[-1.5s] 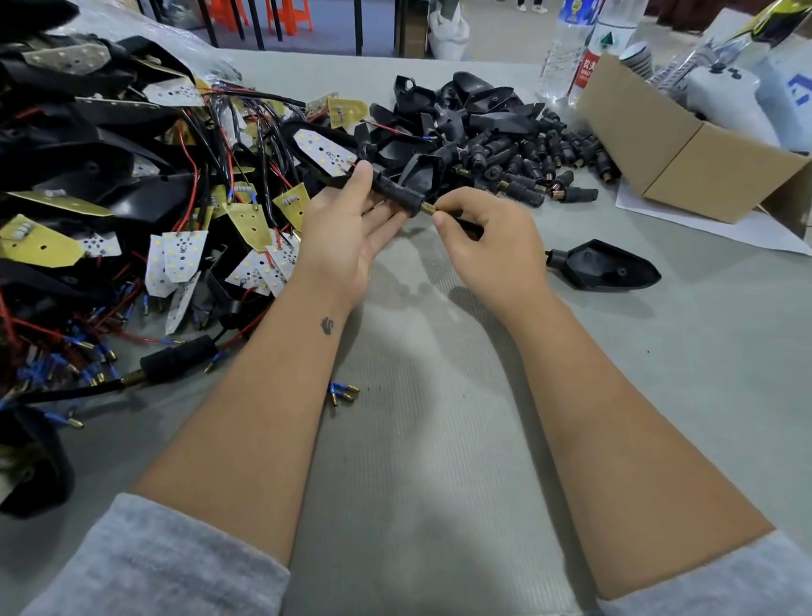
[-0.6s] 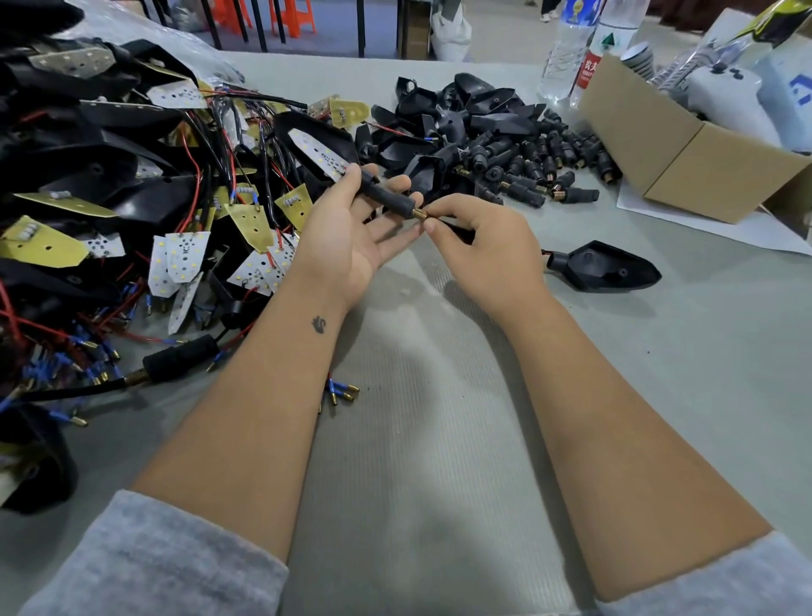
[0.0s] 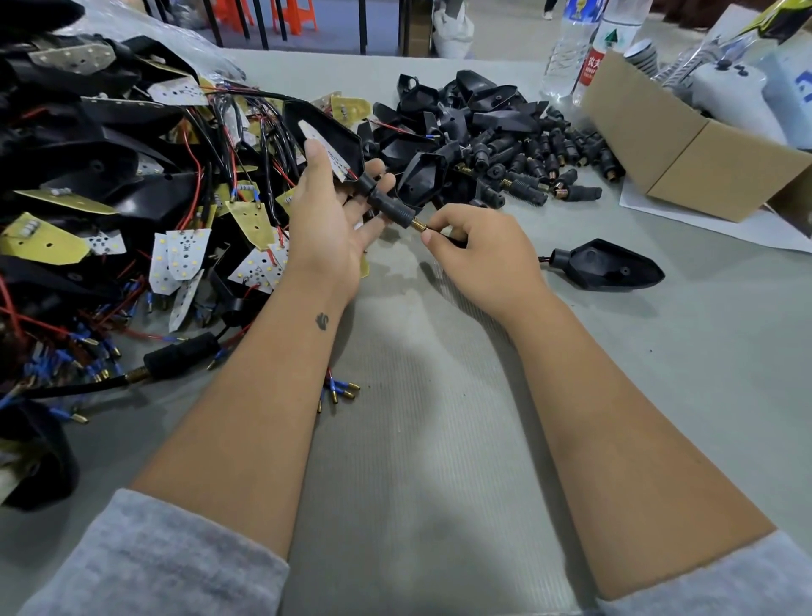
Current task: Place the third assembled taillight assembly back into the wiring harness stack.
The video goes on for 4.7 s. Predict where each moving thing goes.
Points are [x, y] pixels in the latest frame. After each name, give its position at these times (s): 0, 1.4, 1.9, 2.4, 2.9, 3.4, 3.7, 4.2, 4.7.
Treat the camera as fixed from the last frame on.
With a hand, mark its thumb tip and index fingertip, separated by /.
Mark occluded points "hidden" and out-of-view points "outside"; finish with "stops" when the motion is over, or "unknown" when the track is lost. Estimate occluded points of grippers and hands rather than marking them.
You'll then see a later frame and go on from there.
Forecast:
assembled black taillight with stem and wires: [340, 158] [341, 135] hidden outside outside outside outside hidden hidden
yellow and white LED board with cable: hidden hidden hidden hidden hidden hidden hidden [413, 193] [429, 271]
left hand: [309, 149]/[353, 157] [326, 125]/[350, 133] outside [33, 24]/[58, 16] [22, 53]/[55, 17] [31, 65]/[60, 51] [100, 57]/[143, 75] [397, 186]/[405, 168] [376, 178]/[401, 156]
right hand: [426, 229]/[426, 240] [489, 173]/[483, 161] [57, 122]/[100, 150] outside [94, 144]/[63, 150] [339, 184]/[328, 168] [333, 211]/[317, 193] [426, 197]/[403, 193] [417, 250]/[407, 236]

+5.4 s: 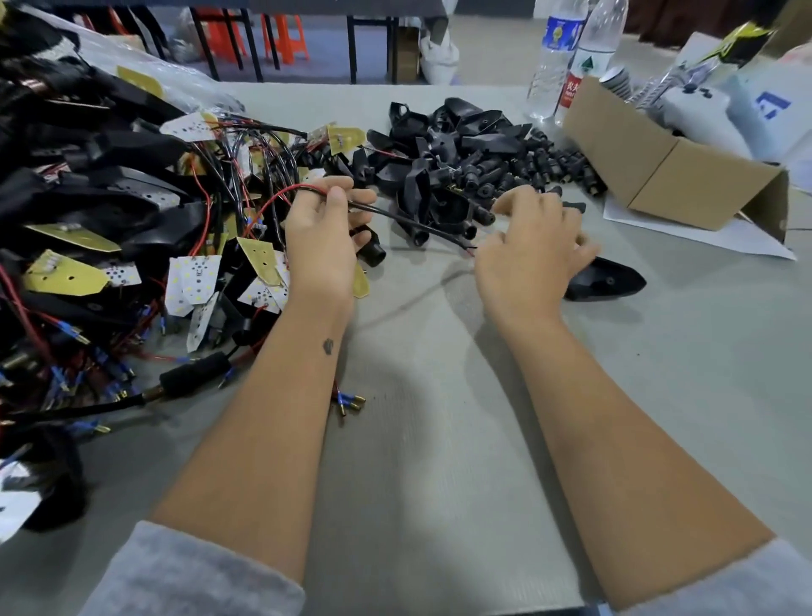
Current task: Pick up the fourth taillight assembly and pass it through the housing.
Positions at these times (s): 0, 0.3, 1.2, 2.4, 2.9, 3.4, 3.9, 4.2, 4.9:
yellow and white LED board with cable: [412, 224] [476, 256] [414, 310] [469, 287] [509, 302] [510, 302] [470, 326] [467, 327] [465, 332]
black plastic taillight housing: [606, 279] [578, 256] [455, 242] [466, 255] [451, 249] [424, 221] [425, 222] [429, 227] [434, 208]
left hand: [328, 196]/[348, 185] [327, 230]/[337, 177] [390, 217]/[399, 222] [417, 225]/[431, 177] [456, 267]/[458, 239] [400, 244]/[414, 214] [410, 246]/[400, 203] [419, 247]/[403, 208] [413, 225]/[393, 199]
right hand: [506, 237]/[500, 205] [511, 272]/[503, 228] [446, 249]/[438, 215] [521, 194]/[487, 207] [497, 211]/[473, 215] [518, 197]/[485, 216] [459, 216]/[455, 224] [455, 217]/[449, 226] [453, 221]/[442, 233]

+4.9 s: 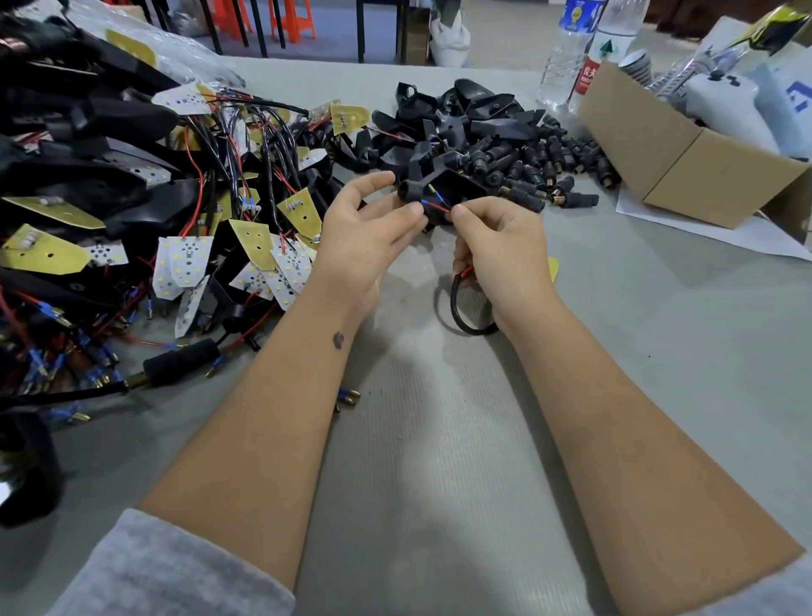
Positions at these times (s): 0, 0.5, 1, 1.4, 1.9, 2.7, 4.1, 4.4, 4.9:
yellow and white LED board with cable: [467, 325] [463, 325] [559, 280] [552, 287] [549, 286] [551, 249] [347, 180] [447, 210] [456, 214]
black plastic taillight housing: [439, 193] [444, 214] [424, 224] [425, 221] [410, 226] [434, 244] [431, 229] [419, 208] [432, 216]
left hand: [416, 211]/[396, 182] [427, 210]/[438, 195] [371, 181]/[397, 180] [353, 178]/[370, 174] [327, 180]/[342, 176] [421, 201]/[439, 200] [380, 193]/[393, 193] [346, 180]/[363, 181] [388, 194]/[401, 186]
right hand: [458, 208]/[447, 220] [453, 211]/[444, 216] [432, 221]/[433, 203] [408, 226]/[429, 182] [387, 276]/[442, 255] [434, 229]/[437, 231] [456, 211]/[451, 210] [476, 203]/[461, 212] [465, 214]/[474, 199]

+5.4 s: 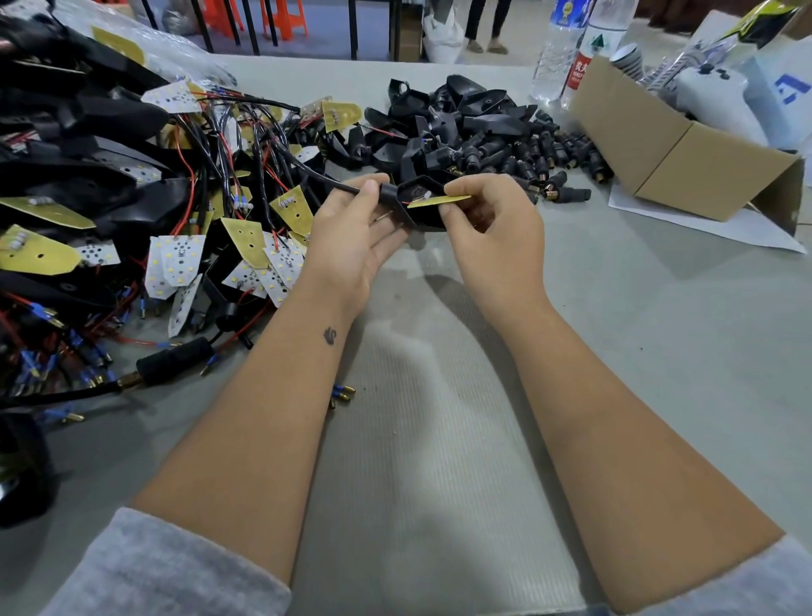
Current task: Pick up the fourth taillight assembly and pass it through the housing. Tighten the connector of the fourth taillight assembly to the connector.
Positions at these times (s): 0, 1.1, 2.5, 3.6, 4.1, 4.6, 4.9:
yellow and white LED board with cable: [438, 201] [420, 222] [453, 324] [490, 363] [470, 412] [454, 415] [456, 416]
black plastic taillight housing: [424, 206] [434, 216] [452, 342] [496, 364] [482, 386] [480, 371] [480, 371]
left hand: [373, 187]/[390, 185] [361, 175]/[383, 179] [432, 200]/[448, 222] [347, 180]/[362, 182] [395, 208]/[416, 212] [414, 200]/[429, 212] [418, 214]/[437, 214]
right hand: [449, 207]/[445, 191] [428, 209]/[470, 207] [456, 197]/[455, 207] [418, 250]/[423, 266] [444, 229]/[433, 243] [465, 220]/[464, 212] [480, 217]/[476, 241]

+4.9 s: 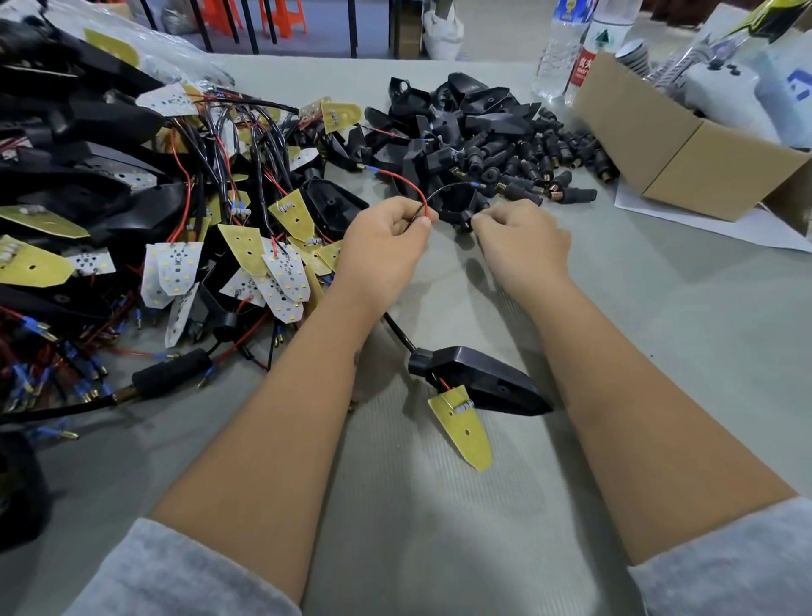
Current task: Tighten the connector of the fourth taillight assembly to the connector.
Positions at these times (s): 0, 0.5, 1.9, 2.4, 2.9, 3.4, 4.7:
black cylindrical connector stem: [467, 221] [483, 231] hidden [484, 227] [487, 237] [482, 205] [460, 212]
left hand: [421, 218]/[440, 219] [427, 236]/[454, 213] [433, 227]/[421, 225] [410, 213]/[428, 219] [426, 225]/[439, 222] [438, 231]/[445, 235] [433, 233]/[431, 217]
right hand: [485, 220]/[480, 245] [492, 249]/[497, 229] [464, 209]/[459, 219] [488, 230]/[486, 212] [466, 234]/[477, 222] [496, 197]/[489, 196] [468, 200]/[471, 200]

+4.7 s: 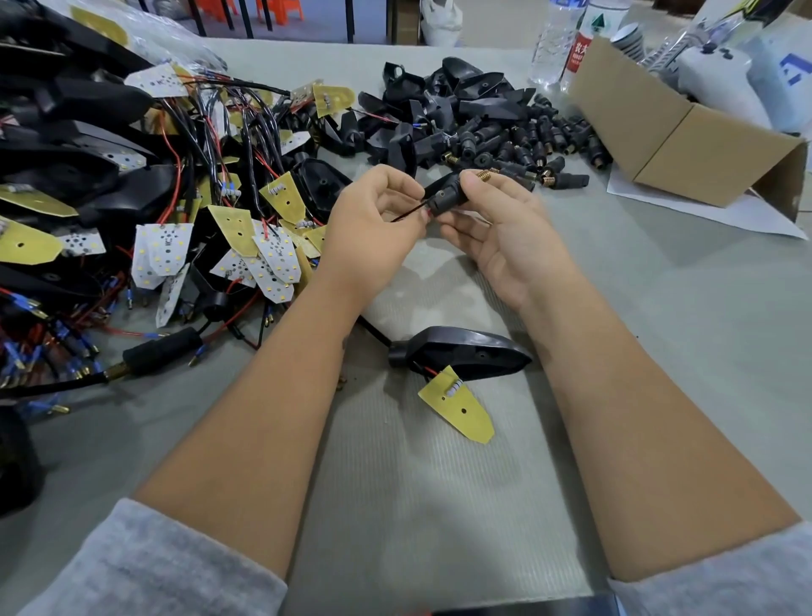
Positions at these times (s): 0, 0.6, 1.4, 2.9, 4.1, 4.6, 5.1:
yellow and white LED board with cable: [457, 404] [458, 404] [458, 404] [454, 411] [478, 415] [487, 420] [494, 421]
black plastic taillight housing: [464, 352] [464, 352] [464, 352] [466, 358] [488, 369] [512, 378] [513, 382]
left hand: [423, 215]/[422, 199] [407, 215]/[415, 198] [426, 216]/[408, 203] [421, 192]/[415, 188] [361, 166]/[381, 156] [347, 157]/[383, 144] [368, 156]/[379, 200]
right hand: [459, 181]/[462, 182] [454, 179]/[458, 183] [459, 182]/[457, 183] [464, 161]/[451, 170] [492, 163]/[447, 172] [521, 160]/[465, 158] [496, 165]/[457, 160]

